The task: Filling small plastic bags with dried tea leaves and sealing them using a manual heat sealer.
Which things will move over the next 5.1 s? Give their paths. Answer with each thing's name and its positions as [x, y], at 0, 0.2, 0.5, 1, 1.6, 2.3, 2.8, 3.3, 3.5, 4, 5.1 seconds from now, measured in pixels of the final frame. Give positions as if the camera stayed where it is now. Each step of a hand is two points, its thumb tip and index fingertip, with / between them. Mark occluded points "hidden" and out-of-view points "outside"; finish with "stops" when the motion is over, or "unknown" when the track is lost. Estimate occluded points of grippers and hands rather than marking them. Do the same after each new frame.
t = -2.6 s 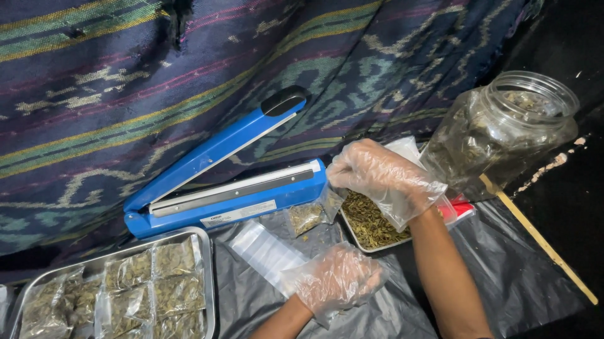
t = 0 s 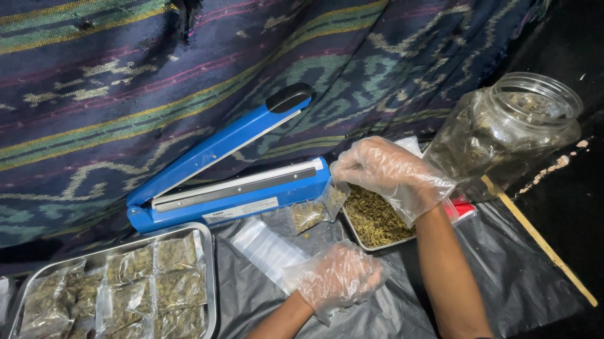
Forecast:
left hand: [354, 253]/[352, 271] [364, 272]/[359, 283] [349, 254]/[351, 277] [359, 270]/[367, 288] [370, 290]/[365, 288] [356, 260]/[365, 277] [350, 252]/[349, 265] [348, 246]/[369, 261] [348, 246]/[366, 265] [348, 247]/[372, 262] [370, 281]/[364, 284]
right hand: [338, 175]/[356, 183] [360, 166]/[372, 173] [377, 178]/[388, 179] [361, 186]/[363, 183] [355, 183]/[355, 184] [343, 170]/[362, 178] [367, 180]/[377, 177] [385, 182]/[374, 180] [377, 179]/[382, 178] [339, 164]/[367, 175] [350, 179]/[361, 175]

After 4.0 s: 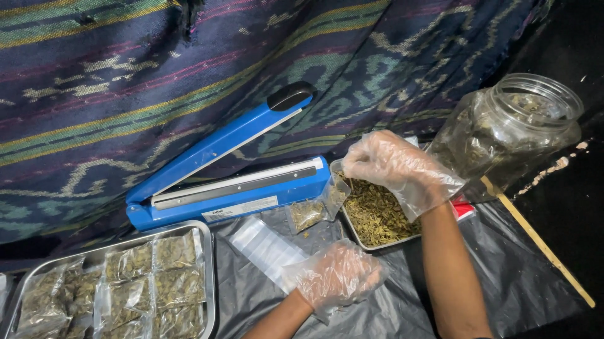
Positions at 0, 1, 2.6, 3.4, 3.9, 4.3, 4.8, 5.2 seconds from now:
clear plastic bag of tea leaves: [320, 208] [320, 208] [308, 192] [317, 199] [321, 209] [315, 207] [314, 214] [317, 220]
left hand: [348, 246]/[372, 261] [370, 281]/[365, 284] [307, 213]/[306, 213] [343, 217]/[323, 207] [341, 218]/[326, 212] [343, 220]/[332, 217] [337, 218]/[329, 217] [341, 225]/[333, 221]
right hand: [342, 163]/[370, 174] [353, 178]/[364, 174] [343, 176]/[322, 184] [331, 200]/[320, 198] [335, 197]/[337, 210] [328, 202]/[320, 206] [352, 165]/[352, 162] [369, 184]/[372, 189]

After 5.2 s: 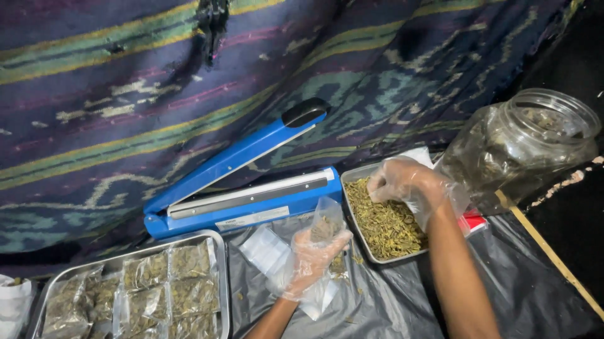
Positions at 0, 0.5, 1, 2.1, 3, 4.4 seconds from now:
right hand: [379, 195]/[382, 200] [369, 175]/[367, 178] [343, 200]/[335, 199] [371, 199]/[369, 202] [376, 186]/[383, 188] [373, 193]/[371, 179]

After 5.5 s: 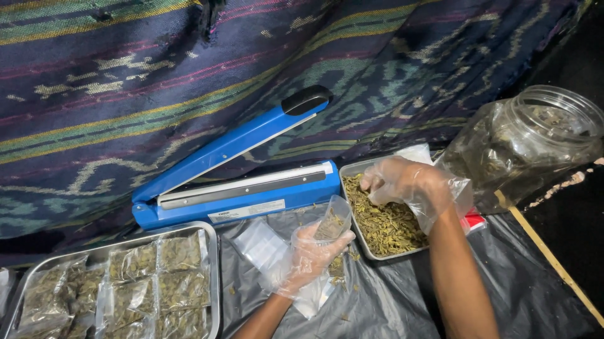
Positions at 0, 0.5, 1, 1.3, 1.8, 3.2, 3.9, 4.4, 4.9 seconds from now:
left hand: [351, 235]/[346, 235] [352, 234]/[347, 230] [345, 233]/[325, 212] [342, 229]/[325, 215] [343, 227]/[336, 213] [343, 225]/[333, 213] [346, 224]/[337, 216] [346, 226]/[339, 216] [347, 230]/[335, 220]
right hand: [375, 201]/[364, 192] [375, 201]/[371, 199] [370, 186]/[367, 191] [361, 180]/[351, 178] [338, 192]/[332, 190] [369, 189]/[375, 179] [368, 187]/[367, 193] [362, 183]/[353, 194] [337, 210]/[321, 213]

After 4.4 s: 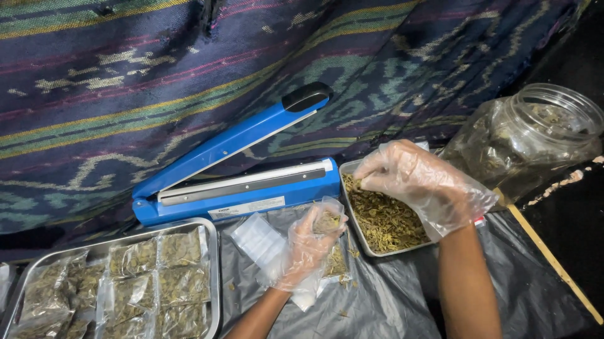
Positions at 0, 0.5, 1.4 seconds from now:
right hand: [362, 178]/[353, 190] [337, 205]/[321, 209] [381, 172]/[381, 166]

